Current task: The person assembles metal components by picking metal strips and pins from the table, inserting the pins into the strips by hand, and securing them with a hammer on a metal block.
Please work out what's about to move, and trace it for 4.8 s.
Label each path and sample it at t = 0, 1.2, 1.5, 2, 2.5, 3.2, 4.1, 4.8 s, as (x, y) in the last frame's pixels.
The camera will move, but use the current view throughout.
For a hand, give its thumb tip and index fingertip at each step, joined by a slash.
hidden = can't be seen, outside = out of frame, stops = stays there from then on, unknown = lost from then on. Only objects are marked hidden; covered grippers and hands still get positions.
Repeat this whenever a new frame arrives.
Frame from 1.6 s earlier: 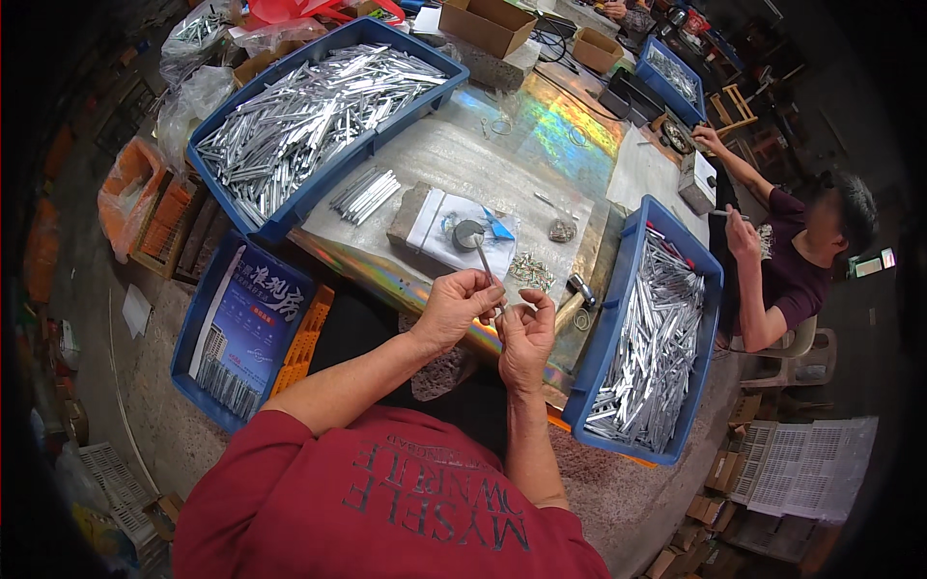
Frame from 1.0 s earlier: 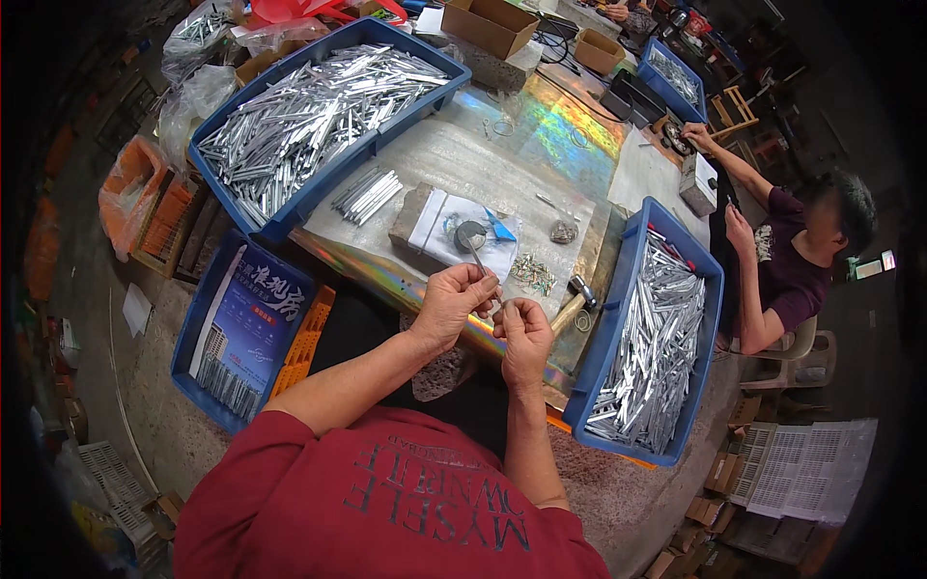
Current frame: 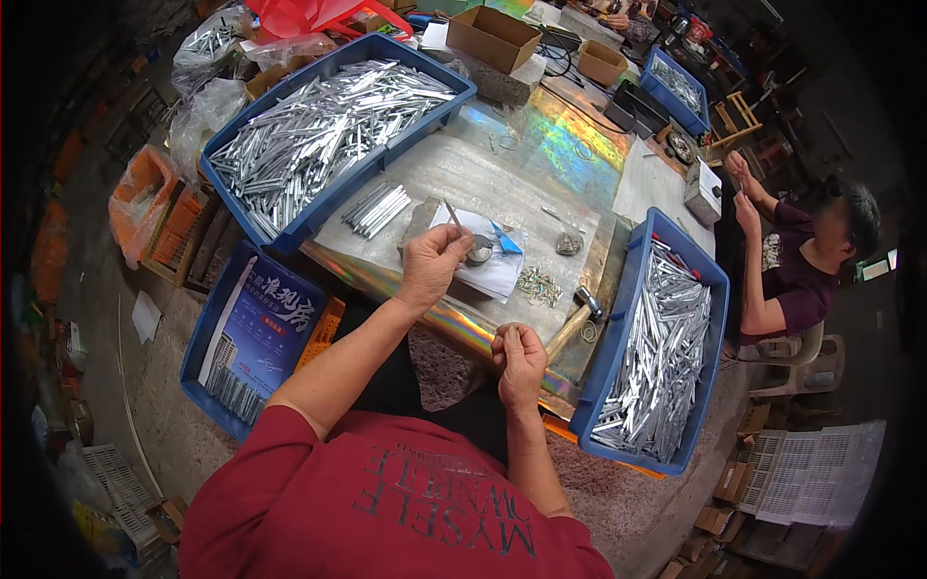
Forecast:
wooden-handled hammer: (575, 323) (575, 323) (575, 323) (575, 323) (575, 323) (556, 288) (600, 258) (590, 301)
thin silver metal strip: (456, 223) (468, 226) (486, 244) (489, 245) (489, 266) (494, 268) (496, 267) (488, 245)
left hand: (472, 237)/(473, 242) (477, 236)/(476, 236) (488, 248)/(485, 239) (489, 252)/(485, 246) (487, 252)/(482, 245) (490, 255)/(486, 247) (492, 257)/(488, 250) (487, 235)/(486, 231)
right hand: (513, 327)/(500, 331) (511, 335)/(499, 339) (535, 290)/(527, 289) (495, 243)/(496, 238) (538, 310)/(555, 294) (544, 334)/(556, 308) (567, 322)/(585, 275) (580, 324)/(592, 302)

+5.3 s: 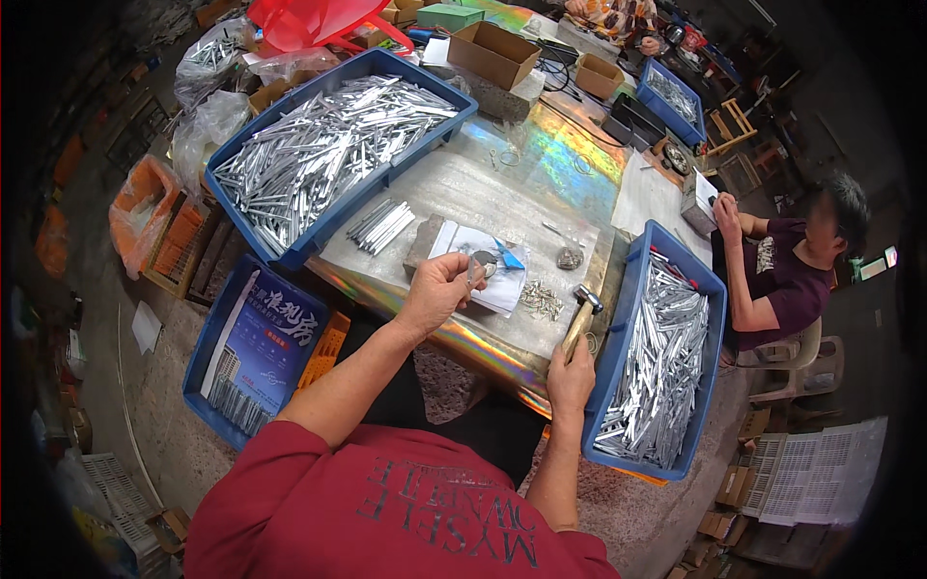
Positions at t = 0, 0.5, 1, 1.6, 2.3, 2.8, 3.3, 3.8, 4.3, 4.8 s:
thin silver metal strip: (472, 281) (483, 316) (493, 351) (386, 224) hidden hidden hidden hidden hidden hidden
thin silver metal strip: hidden hidden hidden hidden hidden hidden (444, 329) (474, 348) (478, 365) (470, 348)
left hand: (485, 269)/(485, 278) (504, 352)/(504, 345) (479, 348)/(478, 342) (374, 233)/(370, 235) (311, 206)/(313, 205) (302, 195)/(300, 189) (445, 305)/(446, 298) (474, 335)/(476, 326) (466, 363)/(471, 357) (460, 360)/(468, 351)
right hand: (567, 348)/(587, 334) (498, 359)/(511, 341) (524, 341)/(512, 335) (518, 357)/(509, 352) (511, 363)/(501, 359) (507, 364)/(498, 362) (492, 366)/(483, 358) (484, 370)/(474, 373) (497, 367)/(490, 381) (540, 310)/(541, 312)

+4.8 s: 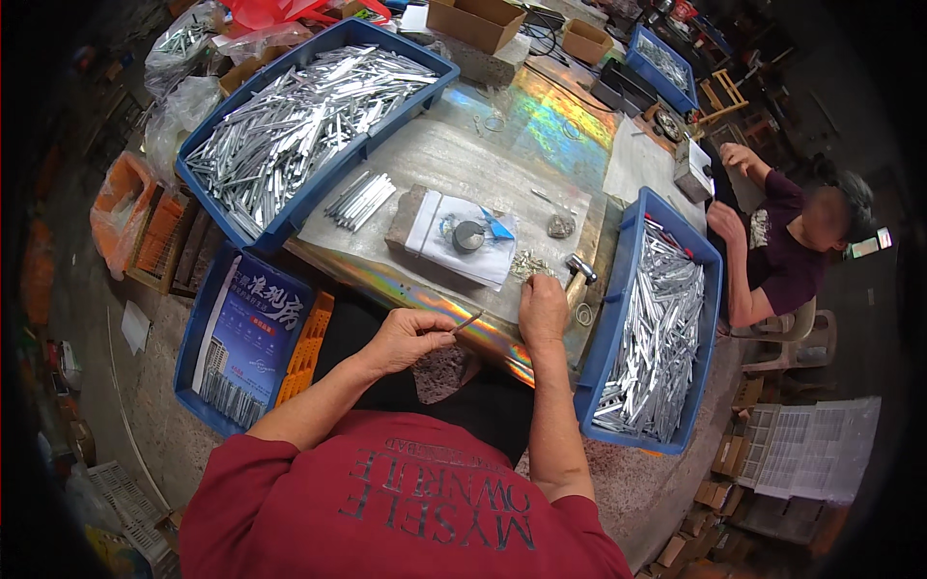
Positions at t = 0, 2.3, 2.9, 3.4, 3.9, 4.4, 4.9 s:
thin silver metal strip: (461, 326) (473, 294) (479, 290) (454, 280) (451, 283) (454, 285) (455, 212)
left hand: (451, 339)/(459, 328) (479, 318)/(481, 313) (478, 309)/(482, 306) (464, 295)/(465, 299) (462, 299)/(464, 302) (468, 300)/(468, 304) (466, 226)/(466, 226)
right hand: (532, 283)/(534, 285) (506, 325)/(510, 318) (496, 327)/(502, 316) (483, 327)/(492, 311) (481, 325)/(492, 310) (484, 321)/(499, 307) (491, 328)/(490, 312)

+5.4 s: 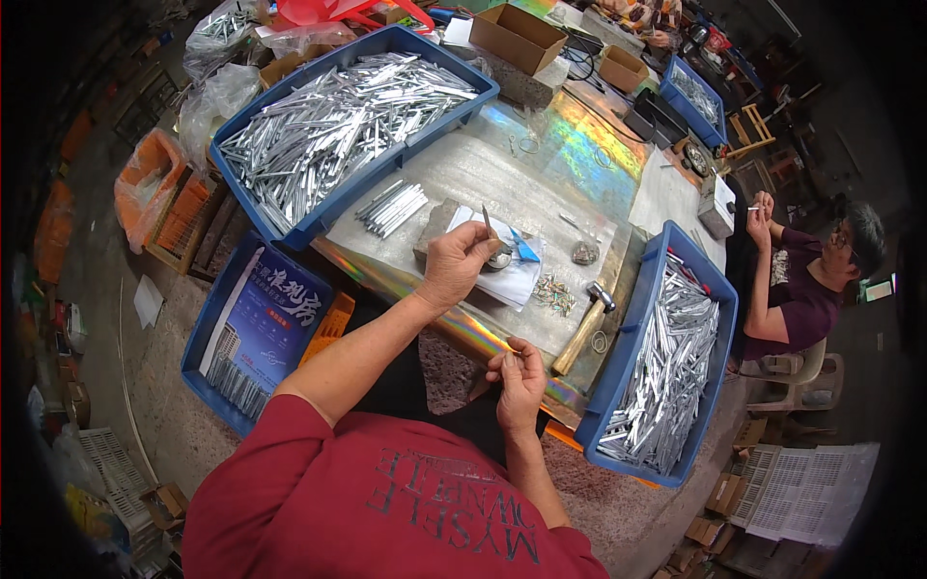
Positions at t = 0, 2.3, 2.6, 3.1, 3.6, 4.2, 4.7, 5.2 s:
wooden-handled hammer: (587, 324) (595, 324) (571, 296) (624, 284) (540, 277) (604, 312) (593, 319) (590, 324)
thin silver metal strip: (490, 229) (510, 270) (510, 274) (512, 273) (513, 273) (509, 268) (492, 244) (490, 280)
left hand: (498, 241)/(496, 240) (508, 257)/(508, 249) (509, 259)/(508, 252) (510, 259)/(507, 253) (509, 257)/(508, 253) (507, 255)/(506, 247) (492, 233)/(493, 233) (493, 282)/(492, 283)

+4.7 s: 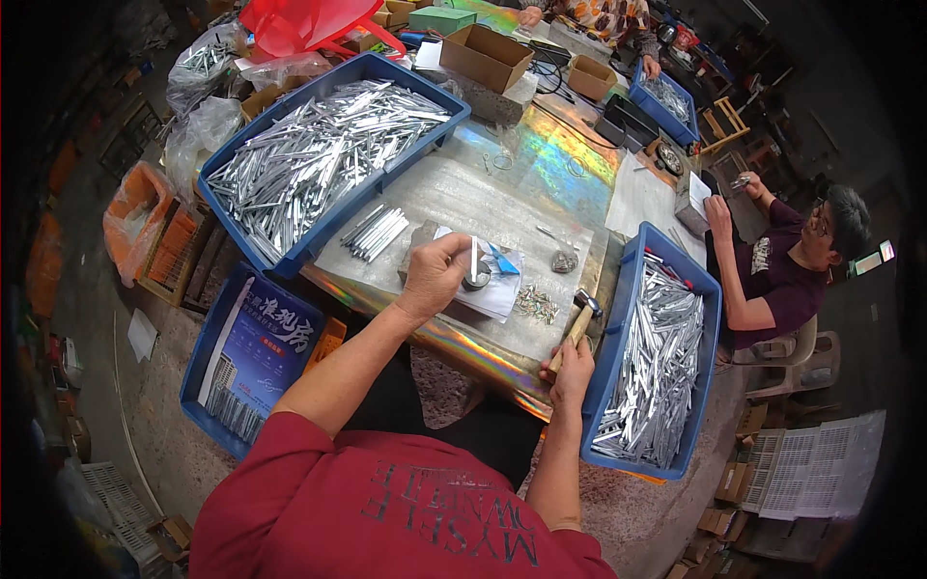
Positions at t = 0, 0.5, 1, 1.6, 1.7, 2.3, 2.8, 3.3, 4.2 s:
thin silver metal strip: (474, 261) (473, 295) (476, 328) (479, 368) (472, 364) (354, 248) (378, 228) hidden hidden
left hand: (473, 251)/(474, 250) (477, 297)/(476, 298) (488, 364)/(487, 352) (472, 368)/(470, 362) (463, 362)/(462, 357) (351, 251)/(346, 248) (370, 236)/(363, 238) (308, 207)/(301, 201) (292, 219)/(290, 219)
right hand: (575, 337)/(568, 333) (542, 350)/(553, 338) (489, 364)/(499, 359) (489, 365)/(491, 371) (482, 361)/(481, 360) (480, 375)/(473, 366) (471, 377)/(465, 373) stops

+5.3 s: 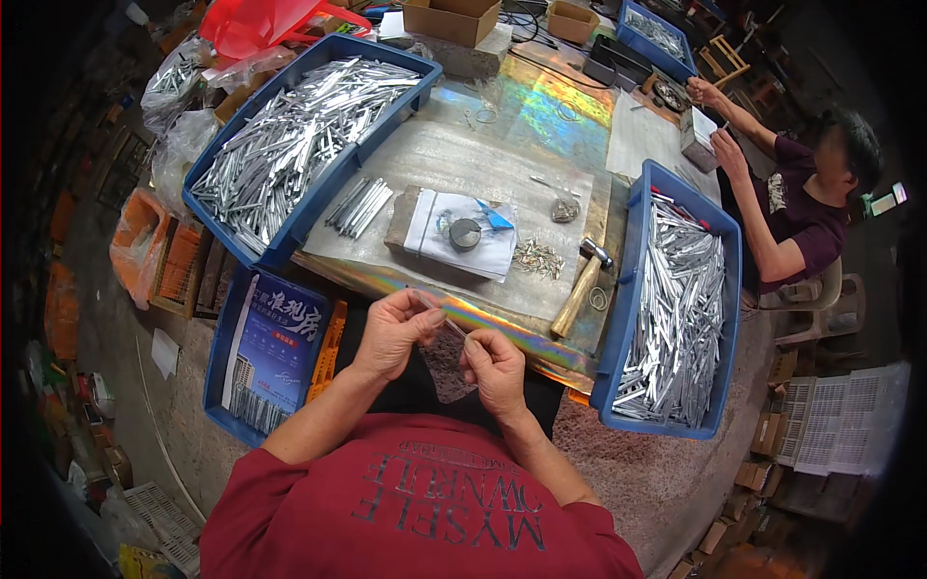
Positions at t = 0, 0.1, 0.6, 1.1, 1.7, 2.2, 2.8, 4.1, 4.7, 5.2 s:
thin silver metal strip: (443, 317) (443, 310) (427, 311) (416, 316) (419, 318) (417, 321) (417, 322) (442, 294) (447, 292) (495, 291)
left hand: (442, 314)/(444, 311) (456, 320)/(457, 318) (438, 313)/(442, 314) (427, 319)/(431, 319) (429, 322)/(433, 322) (429, 323)/(433, 324) (430, 325)/(434, 326) (461, 305)/(466, 308) (466, 303)/(471, 307) (501, 302)/(504, 297)
right hand: (470, 340)/(466, 342) (470, 341)/(467, 340) (515, 274)/(513, 267) (521, 278)/(525, 277) (515, 272)/(518, 270) (524, 279)/(526, 277) (521, 277)/(526, 276) (526, 268)/(530, 267) (530, 278)/(532, 285) (515, 296)/(513, 305)

